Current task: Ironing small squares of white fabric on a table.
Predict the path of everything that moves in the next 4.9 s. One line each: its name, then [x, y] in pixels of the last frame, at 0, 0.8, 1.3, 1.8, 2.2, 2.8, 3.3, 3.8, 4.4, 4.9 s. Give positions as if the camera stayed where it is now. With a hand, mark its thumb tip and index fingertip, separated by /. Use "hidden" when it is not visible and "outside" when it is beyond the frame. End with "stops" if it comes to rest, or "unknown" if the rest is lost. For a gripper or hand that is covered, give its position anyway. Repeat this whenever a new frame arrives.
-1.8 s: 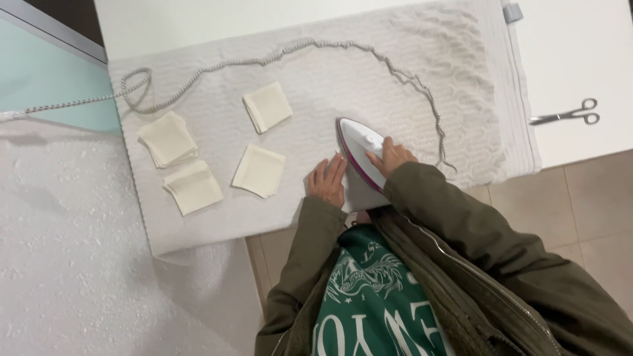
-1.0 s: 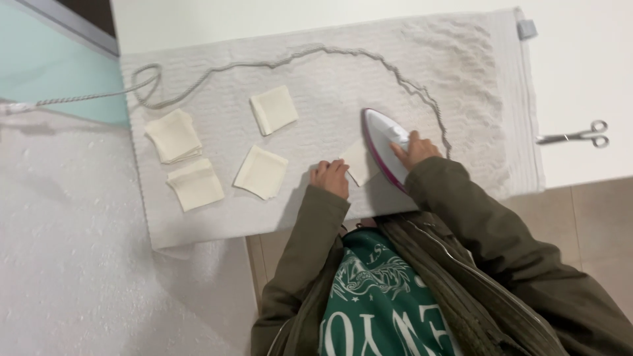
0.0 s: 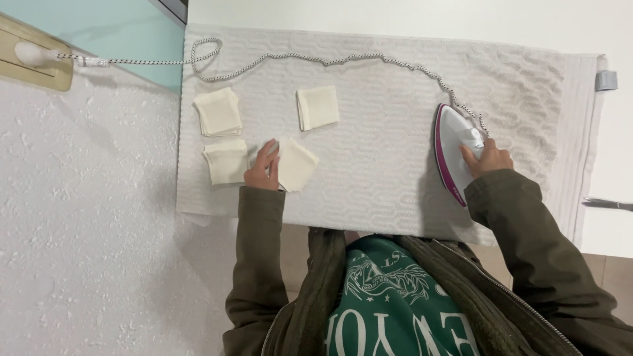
white and magenta iron: [459, 151] [459, 149] [454, 148] [393, 165] [381, 167] [380, 169] [383, 172] stops
white fabric square: [318, 108] [321, 106] [357, 119] [387, 180] stops
left hand: [278, 160]/[274, 141] [336, 122]/[337, 104] [349, 144]/[357, 132] [371, 199]/[374, 188] [357, 199]/[361, 188] stops
right hand: [461, 149]/[485, 148] [461, 148]/[485, 146] [457, 148]/[478, 150] [395, 170]/[412, 159] [384, 176]/[402, 165] [383, 177]/[402, 167] [383, 177]/[402, 168] [385, 178]/[404, 170] stops

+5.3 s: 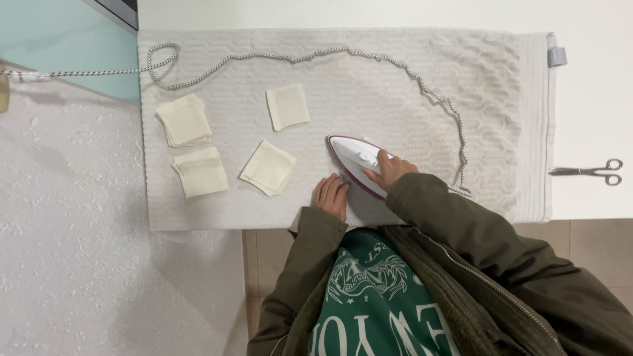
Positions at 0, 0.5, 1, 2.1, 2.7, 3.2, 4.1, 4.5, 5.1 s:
white and magenta iron: [362, 163] [369, 162] [373, 158] [379, 150] [383, 152] [401, 142] [366, 159] stops
right hand: [365, 169]/[384, 161] [369, 167]/[389, 157] [373, 162]/[393, 155] [380, 153]/[400, 146] [386, 153]/[405, 146] [402, 147]/[421, 141] [368, 164]/[386, 151] stops

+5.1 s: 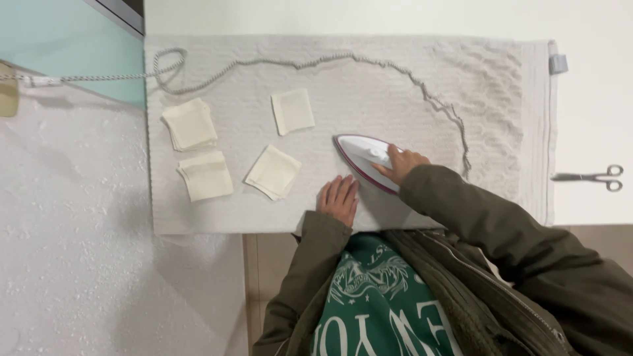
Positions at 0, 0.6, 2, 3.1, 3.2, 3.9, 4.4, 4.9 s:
white and magenta iron: [372, 160] [378, 157] [400, 148] [380, 175] [375, 172] [406, 153] [418, 142] [419, 141]
white fabric square: [374, 167] [374, 167] [374, 167] [374, 167] [374, 167] [374, 167] [341, 161] [275, 165]
left hand: [356, 200]/[357, 181] [356, 202]/[355, 182] [355, 201]/[356, 183] [344, 200]/[347, 178] [347, 201]/[351, 179] [360, 171]/[350, 161] [341, 169]/[332, 159] [263, 173]/[250, 154]
right hand: [376, 166]/[394, 154] [378, 159]/[397, 150] [400, 152]/[420, 146] [379, 180]/[397, 169] [378, 177]/[397, 167] [408, 153]/[428, 148] [418, 140]/[439, 136] [418, 139]/[440, 135]

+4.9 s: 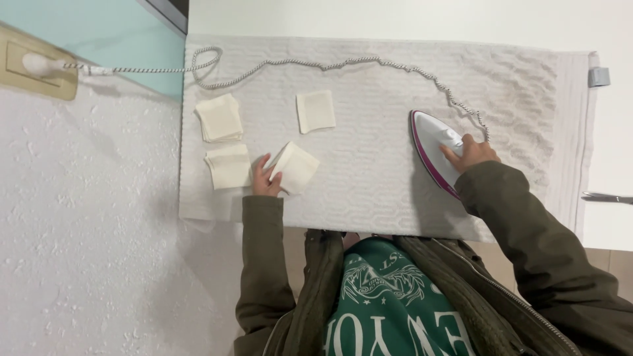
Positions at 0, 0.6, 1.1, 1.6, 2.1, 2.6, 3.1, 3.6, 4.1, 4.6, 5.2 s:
white and magenta iron: [440, 150] [436, 150] [426, 152] [387, 168] [384, 180] [380, 177] [381, 179] [385, 180] [385, 179] [387, 177] [393, 177]
white fabric square: [316, 111] [318, 110] [377, 164] [380, 186] stops
left hand: [282, 173]/[270, 153] [328, 130]/[330, 112] [366, 200]/[381, 197] [362, 180]/[352, 175] [353, 179]/[343, 167] [351, 187]/[351, 182] [356, 188]/[356, 184] [357, 190]/[355, 187] [357, 188]/[355, 186] [356, 187]/[353, 185] [367, 192]/[368, 183]
right hand: [440, 148]/[463, 146] [437, 152]/[459, 150] [427, 158]/[449, 152] [386, 173]/[407, 164] [383, 185]/[402, 174] [382, 185]/[402, 175] [383, 185]/[403, 174] [383, 185]/[403, 176] [384, 183]/[403, 174] [387, 183]/[407, 174] [394, 179]/[414, 171]

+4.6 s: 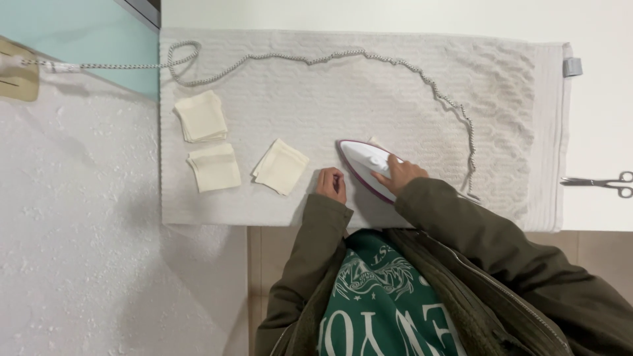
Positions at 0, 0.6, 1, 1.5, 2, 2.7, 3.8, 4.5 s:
white and magenta iron: [372, 168] [378, 168] [378, 159] [378, 153] [384, 154] [376, 151] [364, 164] [369, 169]
left hand: [341, 178]/[339, 176] [352, 182]/[353, 174] [359, 185]/[361, 175] [358, 186]/[363, 175] [359, 189]/[363, 178] [358, 186]/[362, 176] [341, 187]/[347, 181] [340, 186]/[344, 183]
right hand: [372, 174]/[391, 164] [379, 169]/[398, 161] [380, 166]/[401, 158] [380, 157]/[400, 152] [385, 155]/[405, 150] [379, 156]/[399, 151] [367, 169]/[386, 161] [369, 173]/[389, 165]

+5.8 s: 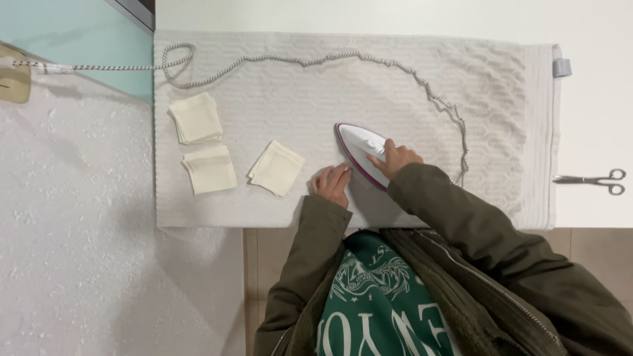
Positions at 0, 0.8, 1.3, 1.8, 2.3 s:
white and magenta iron: [367, 154] [373, 146] [381, 148] [411, 133] [411, 133]
white fabric square: [357, 172] [357, 172] [357, 172] [349, 172] [271, 167]
left hand: [340, 186]/[349, 171] [341, 184]/[349, 170] [358, 168]/[345, 156] [351, 174]/[344, 171] [265, 176]/[252, 167]
right hand: [370, 158]/[391, 153] [375, 149]/[396, 143] [386, 148]/[406, 141] [367, 158]/[376, 123] [282, 158]/[285, 149]

